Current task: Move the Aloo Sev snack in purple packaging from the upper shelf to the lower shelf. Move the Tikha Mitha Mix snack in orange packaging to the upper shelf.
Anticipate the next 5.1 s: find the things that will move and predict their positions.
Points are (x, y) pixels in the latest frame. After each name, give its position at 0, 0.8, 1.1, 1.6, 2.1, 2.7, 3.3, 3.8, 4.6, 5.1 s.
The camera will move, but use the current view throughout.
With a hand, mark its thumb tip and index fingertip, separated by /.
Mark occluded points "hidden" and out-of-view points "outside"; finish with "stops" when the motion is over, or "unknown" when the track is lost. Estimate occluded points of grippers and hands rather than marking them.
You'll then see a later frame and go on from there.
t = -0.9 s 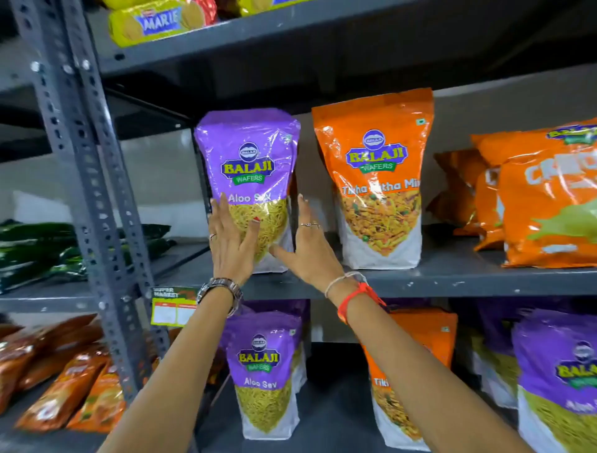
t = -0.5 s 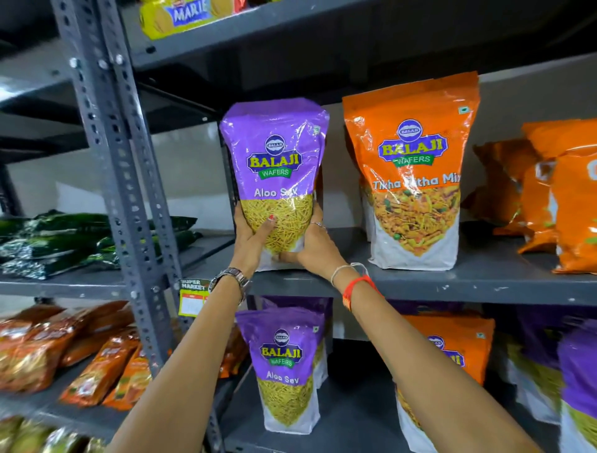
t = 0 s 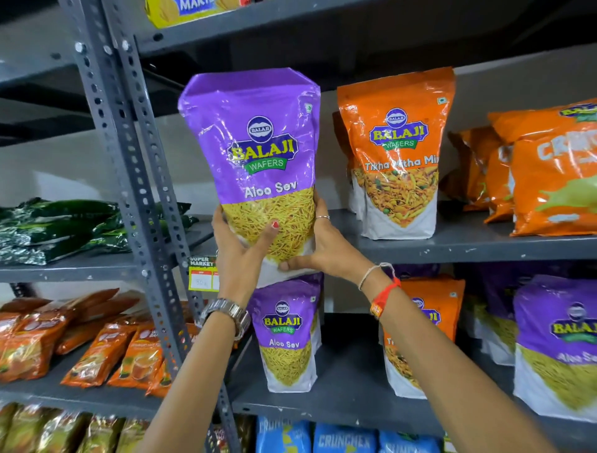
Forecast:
purple Aloo Sev snack bag: (261, 176) (318, 335) (348, 341) (336, 333) (340, 340) stops
orange Tikha Mitha Mix snack bag: (420, 332) (420, 332) (420, 332) (420, 332) (420, 332) (423, 335) (371, 306) (274, 179) (266, 171) (271, 185)
left hand: (281, 226)/(232, 203) (340, 397)/(296, 386) (352, 384)/(323, 383) (350, 372)/(319, 372) (420, 387)/(394, 356) (417, 388)/(393, 358) (356, 377)/(332, 336) (273, 250)/(261, 222) (257, 213)/(249, 199) (246, 234)/(243, 236)
right hand: (279, 266)/(306, 195) (334, 422)/(348, 354) (362, 407)/(367, 357) (360, 393)/(365, 348) (430, 388)/(464, 358) (429, 394)/(446, 361) (385, 393)/(411, 335) (297, 259)/(324, 208) (273, 218)/(294, 193) (325, 246)/(331, 229)

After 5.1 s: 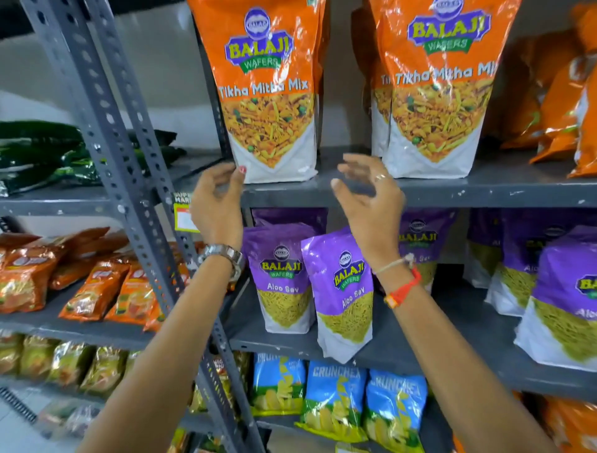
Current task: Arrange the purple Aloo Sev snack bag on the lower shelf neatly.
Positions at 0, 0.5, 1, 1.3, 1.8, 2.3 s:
purple Aloo Sev snack bag: (342, 291) (341, 290) (346, 289) (371, 271) (429, 285) (428, 281)
left hand: (239, 166)/(235, 169) (319, 314)/(310, 306) (338, 312)/(320, 300) (351, 286)/(344, 277) (401, 294)/(404, 293) (408, 292)/(406, 292)
right hand: (337, 183)/(346, 162) (345, 305)/(364, 284) (348, 313)/(361, 299) (375, 303)/(389, 287) (428, 312)/(441, 310) (430, 309)/(444, 305)

